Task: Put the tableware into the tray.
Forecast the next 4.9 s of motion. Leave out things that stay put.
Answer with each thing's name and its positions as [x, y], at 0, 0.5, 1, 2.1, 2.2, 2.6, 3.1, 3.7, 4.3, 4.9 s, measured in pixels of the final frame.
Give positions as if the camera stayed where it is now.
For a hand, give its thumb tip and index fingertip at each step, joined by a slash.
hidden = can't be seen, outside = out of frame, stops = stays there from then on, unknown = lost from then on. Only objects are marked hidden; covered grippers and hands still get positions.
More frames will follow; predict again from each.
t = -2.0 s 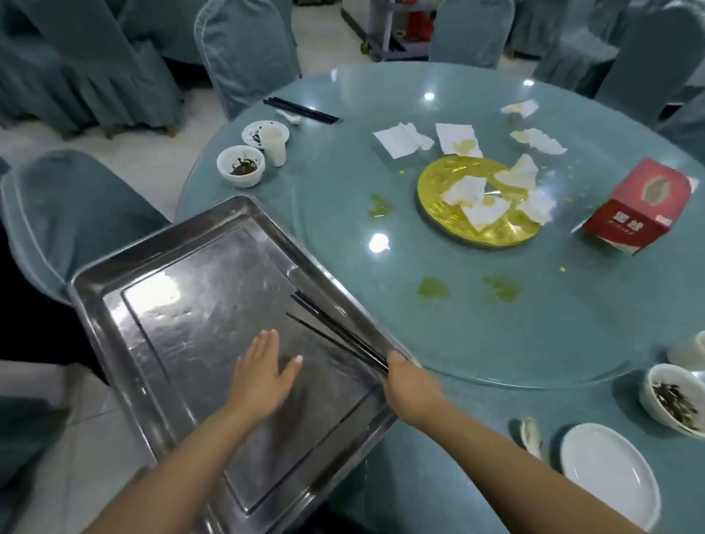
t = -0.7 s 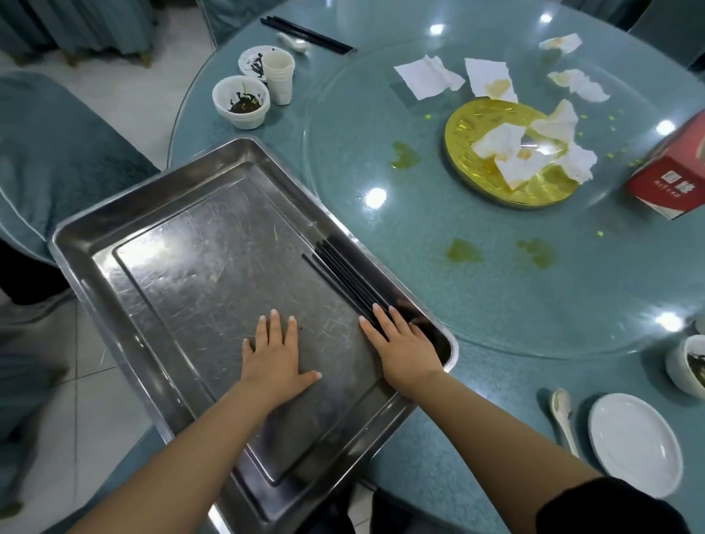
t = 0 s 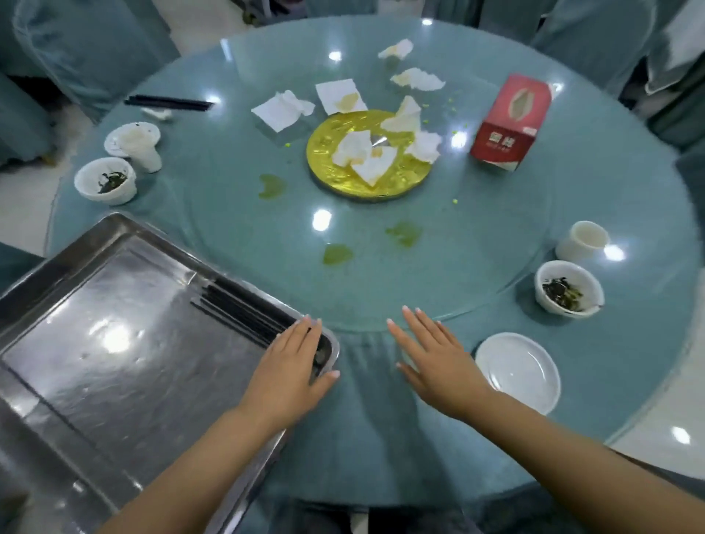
clean small white plate: [518, 374] [518, 374] [517, 374] [284, 351] [258, 365] [235, 396] stops
left hand: [339, 369]/[319, 316] [481, 384]/[464, 332] [494, 387]/[487, 343] [294, 399]/[247, 339] [270, 415]/[222, 355] [242, 442]/[202, 391] [242, 448]/[198, 386] [373, 338]/[359, 266] [491, 333]/[482, 271] [523, 288]/[519, 234]
right hand: [401, 365]/[396, 331] [534, 399]/[540, 357] [527, 414]/[546, 360] [311, 388]/[309, 325] [287, 403]/[280, 336] [262, 425]/[250, 363] [266, 422]/[253, 361] [424, 321]/[424, 269] [575, 315]/[591, 268] [555, 310]/[577, 258]

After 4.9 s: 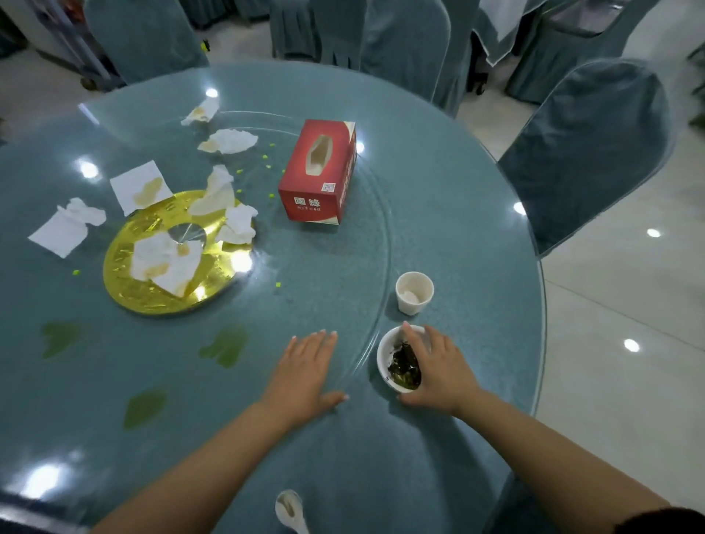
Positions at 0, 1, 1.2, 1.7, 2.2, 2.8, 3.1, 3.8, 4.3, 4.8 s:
white bowl with green leftovers: [405, 359] [441, 392] [426, 400] [245, 472] outside outside outside outside stops
small white cup: [414, 293] [404, 317] [365, 347] [127, 505] outside outside outside outside stops
left hand: [351, 387]/[334, 321] [419, 337]/[397, 306] [384, 370]/[360, 326] outside/[108, 484] outside outside outside outside outside [283, 526]/[267, 502]
right hand: [397, 394]/[407, 321] [425, 427]/[450, 346] [411, 445]/[431, 354] outside/[224, 424] outside outside outside outside outside/[276, 487] outside/[372, 481]

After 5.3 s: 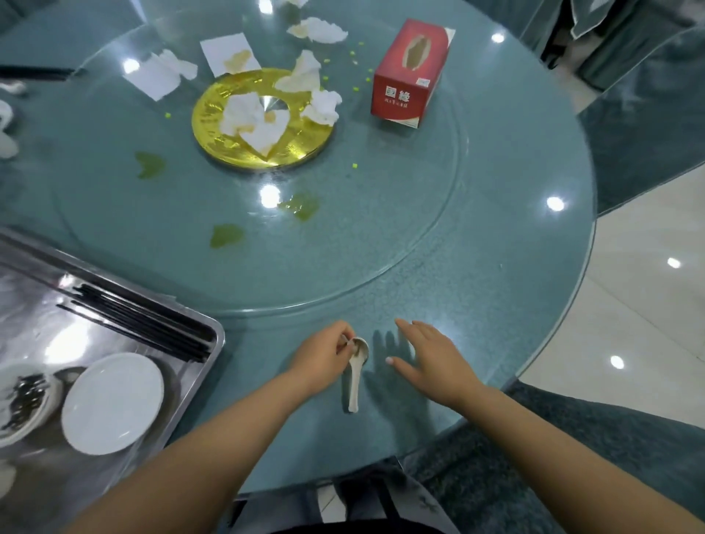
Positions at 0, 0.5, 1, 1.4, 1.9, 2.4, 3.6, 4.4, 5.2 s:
white ceramic spoon: [356, 370] [223, 375] [64, 458] [56, 482] [43, 482] [42, 499] [42, 499] hidden hidden
left hand: [353, 345]/[352, 344] [209, 350]/[208, 352] [58, 460]/[55, 475] [38, 496]/[31, 514] [17, 498]/[11, 499] outside unknown
right hand: [386, 354]/[397, 314] [216, 353]/[222, 353] [47, 433]/[55, 423] [100, 447]/[91, 416] [88, 455]/[71, 418] outside unknown

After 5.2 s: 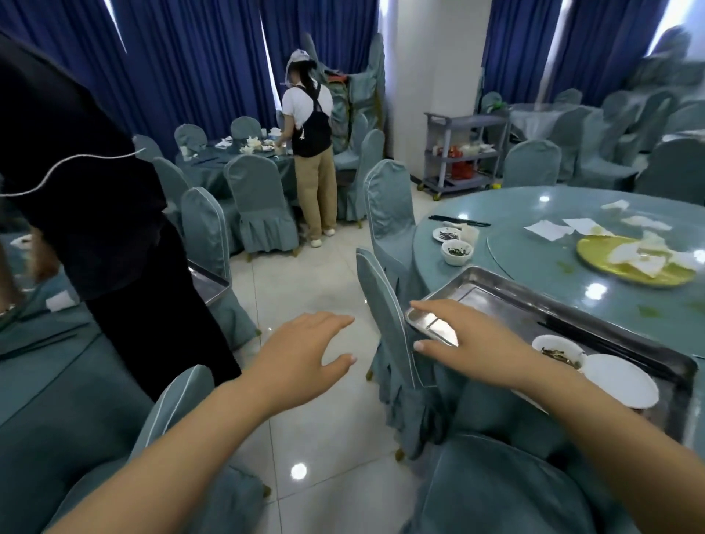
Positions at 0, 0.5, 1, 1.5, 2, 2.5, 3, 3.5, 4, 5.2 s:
white bowl with dark leftovers: [457, 252] [457, 252] [457, 252] [457, 252] [457, 252] [457, 252] [455, 251] [465, 239] [467, 250] [554, 334]
small white cup: [469, 236] [469, 236] [469, 236] [469, 236] [469, 236] [469, 236] [469, 236] [470, 236] [467, 233] [522, 305]
left hand: [359, 349]/[357, 306] [404, 287]/[409, 260] [411, 252]/[422, 234] [414, 239]/[423, 224] [431, 231]/[436, 216] [430, 236]/[435, 223] [431, 235]/[439, 223] [464, 237]/[478, 222] [460, 235]/[474, 221] [516, 310]/[536, 291]
right hand: [413, 340]/[407, 296] [442, 288]/[449, 261] [447, 260]/[464, 244] [450, 248]/[468, 235] [453, 233]/[475, 223] [439, 241]/[470, 234] [438, 251]/[468, 239] [448, 241]/[480, 223] [448, 250]/[483, 235] [529, 334]/[578, 314]

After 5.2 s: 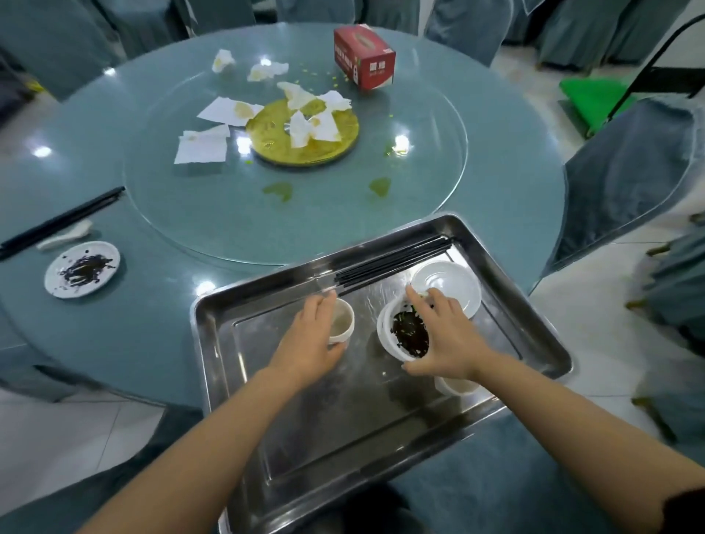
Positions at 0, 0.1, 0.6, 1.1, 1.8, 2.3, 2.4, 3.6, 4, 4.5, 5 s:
white bowl with dark leftovers: [408, 328] [407, 327] [400, 322] [398, 319] [398, 325] [396, 334] [396, 337] [388, 337] [395, 352] stops
left hand: [345, 340]/[333, 288] [348, 336]/[335, 286] [346, 337]/[334, 289] [343, 347]/[333, 300] [342, 353]/[330, 301] [364, 388]/[359, 346] [370, 390]/[365, 348] [383, 392]/[364, 343] [398, 390]/[372, 337] [380, 390]/[364, 339] [352, 354]/[331, 299]
right hand: [401, 367]/[407, 285] [399, 365]/[398, 287] [397, 360]/[393, 283] [397, 353]/[388, 276] [393, 361]/[384, 284] [395, 372]/[384, 293] [395, 373]/[382, 295] [379, 370]/[387, 293] [389, 390]/[381, 309] [388, 392]/[385, 309] [374, 390]/[392, 307]

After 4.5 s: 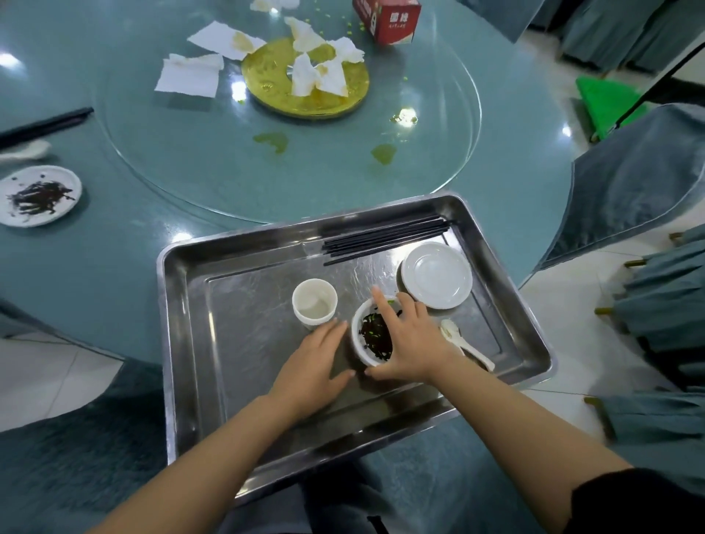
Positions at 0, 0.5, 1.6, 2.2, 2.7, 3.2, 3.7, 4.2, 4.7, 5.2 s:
small white cup: [438, 364] [438, 364] [438, 364] [438, 364] [450, 348] [449, 345] [419, 388] [414, 394] [428, 429] hidden
small white cup: [314, 302] [318, 303] [358, 348] [461, 353] [465, 337] [474, 335] [443, 378] [442, 381] [455, 423] hidden
left hand: [357, 368]/[347, 314] [333, 328]/[317, 267] [372, 388]/[377, 286] [422, 362]/[417, 305] [414, 367]/[407, 308] [454, 373]/[458, 321] [434, 414]/[419, 364] [397, 417]/[387, 385] [369, 400]/[357, 340] outside
right hand: [365, 371]/[375, 285] [352, 368]/[382, 284] [336, 376]/[387, 281] [442, 375]/[458, 312] [444, 365]/[457, 302] [450, 361]/[476, 286] [434, 403]/[439, 347] [441, 399]/[440, 349] [411, 388]/[415, 322] outside

